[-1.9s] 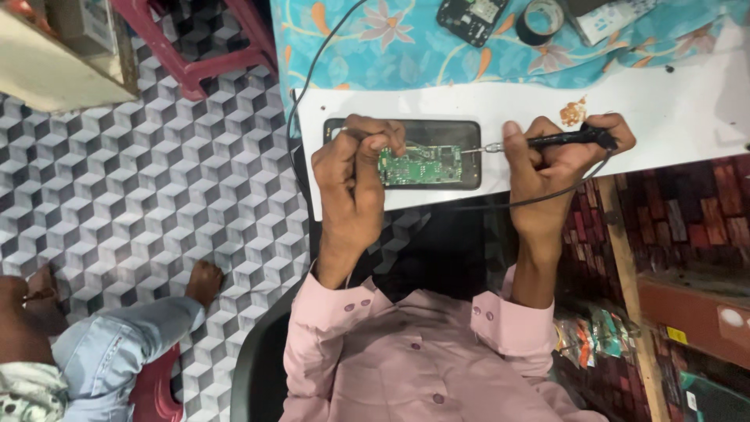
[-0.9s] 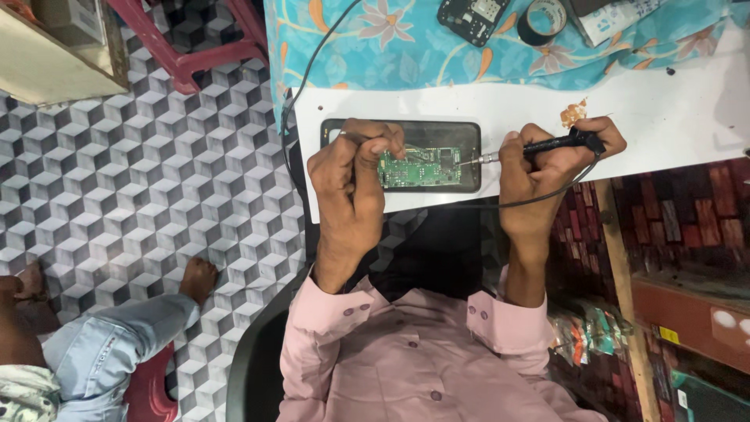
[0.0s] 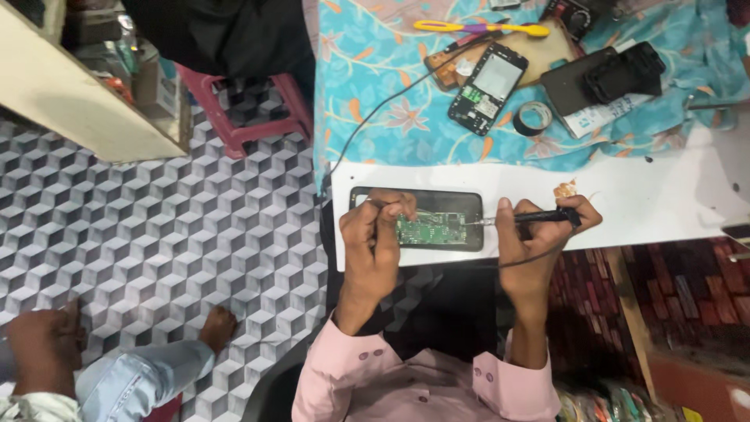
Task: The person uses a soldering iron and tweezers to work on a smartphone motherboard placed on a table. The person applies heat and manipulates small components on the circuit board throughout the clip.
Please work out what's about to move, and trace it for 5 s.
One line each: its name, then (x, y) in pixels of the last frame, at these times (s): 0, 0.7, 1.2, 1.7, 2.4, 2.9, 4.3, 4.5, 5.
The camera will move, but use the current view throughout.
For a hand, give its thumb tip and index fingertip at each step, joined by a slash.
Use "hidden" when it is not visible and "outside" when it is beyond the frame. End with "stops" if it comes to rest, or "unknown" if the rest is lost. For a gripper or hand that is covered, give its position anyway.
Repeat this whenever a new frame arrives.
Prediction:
metal tweezers: (396, 210) (399, 208) (401, 207) (404, 210) (398, 217) (405, 218) (401, 223) stops
left hand: (395, 202)/(399, 213) (400, 198)/(404, 209) (403, 197)/(411, 210) (402, 201)/(409, 217) (397, 207)/(404, 219) (404, 210)/(406, 221) (401, 214)/(402, 227) stops
right hand: (499, 207)/(504, 241) (503, 208)/(512, 240) (504, 211)/(506, 244) (517, 218)/(518, 247) (519, 215)/(555, 209) (518, 202)/(553, 194) (521, 211)/(533, 229) (520, 206)/(523, 233) (519, 209)/(535, 229)

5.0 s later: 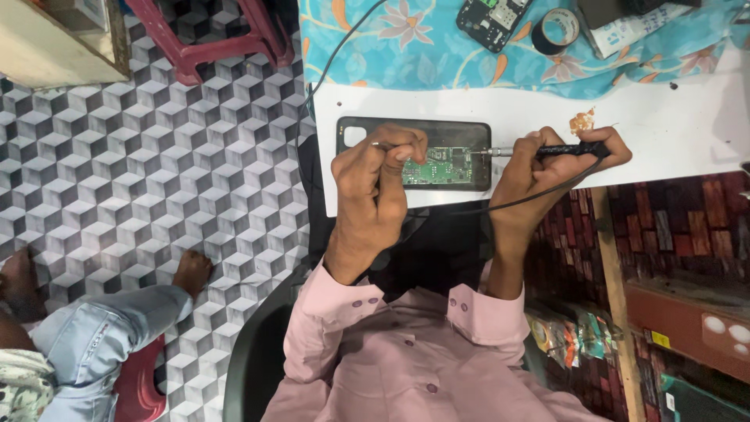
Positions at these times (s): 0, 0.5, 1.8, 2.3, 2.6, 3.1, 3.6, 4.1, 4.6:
black soldering iron: (546, 150) (548, 150) (539, 161) (534, 164) (535, 161) (546, 168) (537, 168) (549, 170) (546, 153)
right hand: (532, 135)/(548, 158) (535, 135)/(554, 155) (528, 138)/(515, 171) (514, 143)/(507, 175) (514, 143)/(511, 175) (531, 150)/(518, 180) (515, 155)/(507, 185) (539, 153)/(525, 188) (535, 137)/(542, 162)

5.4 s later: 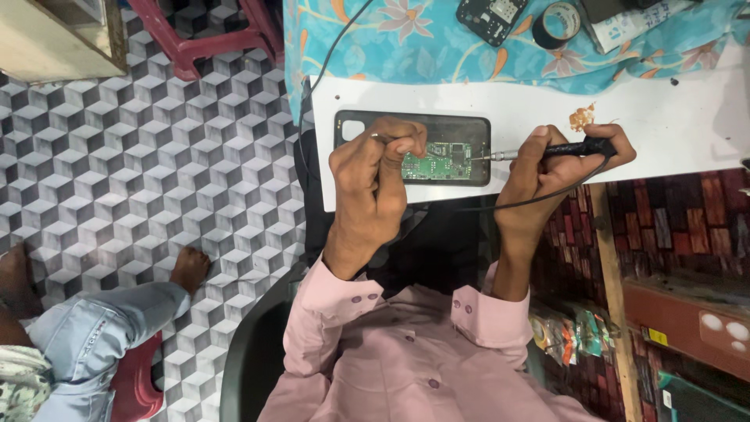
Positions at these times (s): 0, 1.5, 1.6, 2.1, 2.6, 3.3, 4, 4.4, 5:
black soldering iron: (550, 150) (536, 132) (535, 132) (538, 137) (536, 135) (538, 139) (548, 140) (542, 133) (538, 132)
left hand: (406, 134)/(407, 147) (401, 134)/(404, 141) (401, 133)/(402, 143) (402, 127)/(401, 144) (397, 121)/(401, 135) (403, 122)/(411, 134) (405, 130)/(411, 134) (405, 128)/(411, 135) (411, 131)/(414, 138)
right hand: (542, 130)/(534, 168) (519, 117)/(563, 112) (520, 113)/(562, 114) (518, 124)/(559, 125) (514, 115)/(564, 104) (525, 114)/(562, 110) (533, 121)/(575, 113) (527, 124)/(561, 117) (521, 111)/(562, 112)

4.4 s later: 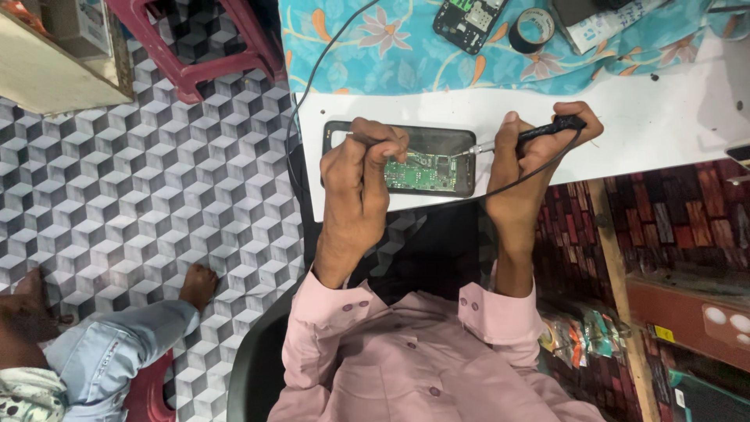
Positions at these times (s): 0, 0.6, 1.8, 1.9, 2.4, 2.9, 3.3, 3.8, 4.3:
black soldering iron: (527, 135) (523, 134) (535, 146) (533, 145) (533, 153) (529, 157) (529, 166) (515, 182) (526, 183)
right hand: (512, 127)/(545, 118) (504, 115)/(544, 113) (524, 123)/(558, 127) (520, 121)/(554, 128) (520, 132)/(535, 155) (511, 139)/(513, 181) (511, 151)/(507, 161) (497, 160)/(498, 180) (517, 159)/(534, 171)

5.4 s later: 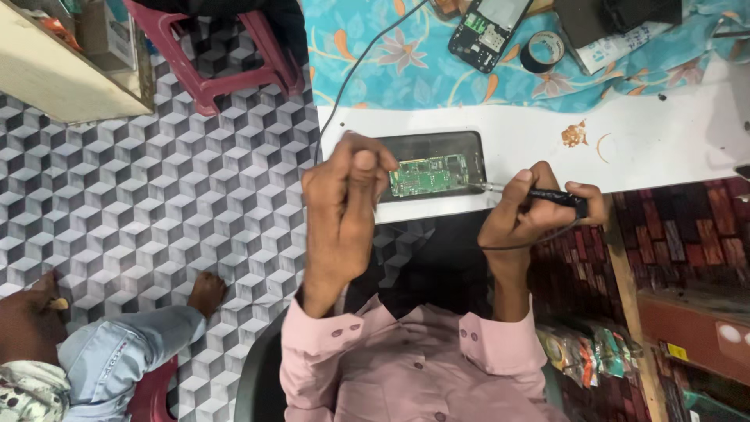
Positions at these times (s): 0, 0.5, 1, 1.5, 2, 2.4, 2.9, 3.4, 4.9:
black soldering iron: (534, 193) (531, 186) (541, 186) (542, 192) (540, 195) (538, 199) (539, 192) (538, 190) (536, 163)
metal tweezers: (375, 176) (391, 157) (327, 130) (389, 115) (381, 134) (380, 138) (377, 139) (376, 136) (372, 146)
green circuit board: (428, 175) (431, 171) (449, 170) (449, 170) (449, 172) (446, 173) (443, 173) (442, 174) (424, 171)
black phone case: (408, 168) (409, 163) (427, 163) (427, 163) (431, 164) (428, 167) (425, 166) (425, 167) (406, 165)
left hand: (371, 146)/(387, 167) (413, 167)/(396, 149) (353, 126)/(355, 115) (396, 97)/(405, 87) (401, 123)/(405, 103) (399, 132)/(397, 111) (390, 133)/(391, 119) (385, 132)/(393, 116) (382, 143)/(389, 142)
right hand: (526, 173)/(516, 185) (522, 168)/(512, 193) (530, 172)/(599, 179) (534, 178)/(605, 194) (532, 178)/(562, 187) (528, 184)/(566, 188) (529, 181)/(557, 184) (531, 174)/(561, 176) (513, 158)/(528, 182)

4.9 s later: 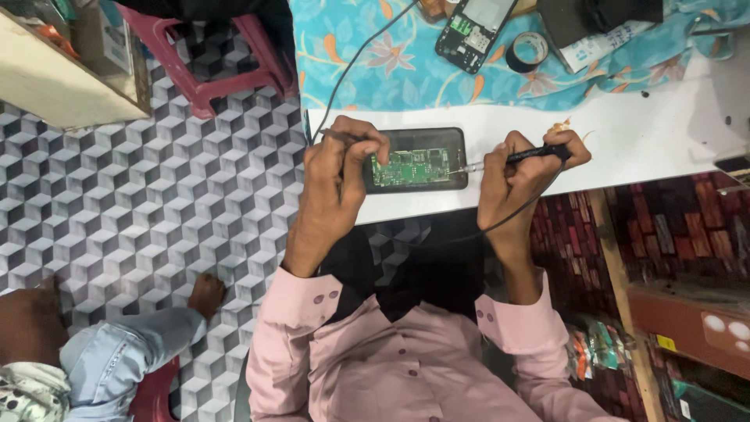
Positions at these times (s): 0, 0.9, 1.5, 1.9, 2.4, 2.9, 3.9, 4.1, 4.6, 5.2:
black soldering iron: (518, 157) (518, 159) (517, 161) (518, 161) (518, 162) (518, 166) (514, 165) (514, 167) (514, 156) (528, 141)
metal tweezers: (357, 142) (359, 140) (358, 147) (362, 148) (363, 150) (359, 152) (346, 146) (335, 133) (363, 155) (358, 136)
green circuit board: (410, 168) (410, 168) (410, 168) (410, 168) (410, 168) (410, 168) (410, 168) (412, 171) (417, 167) (442, 156)
black phone case: (393, 162) (393, 162) (393, 162) (393, 162) (393, 162) (393, 162) (393, 162) (396, 166) (404, 169) (435, 158)
left hand: (367, 139)/(374, 138) (367, 138)/(368, 142) (371, 143)/(370, 149) (370, 146)/(373, 147) (366, 150)/(375, 148) (366, 149)/(372, 150) (358, 140)/(366, 154) (339, 128)/(364, 129) (355, 131)/(382, 135) (321, 111)/(352, 109)
right hand: (496, 152)/(510, 175) (498, 157)/(516, 167) (499, 153)/(499, 182) (505, 144)/(512, 168) (506, 151)/(515, 169) (503, 158)/(510, 185) (495, 153)/(504, 177) (491, 157)/(507, 180) (498, 139)/(529, 155) (502, 121)/(549, 125)

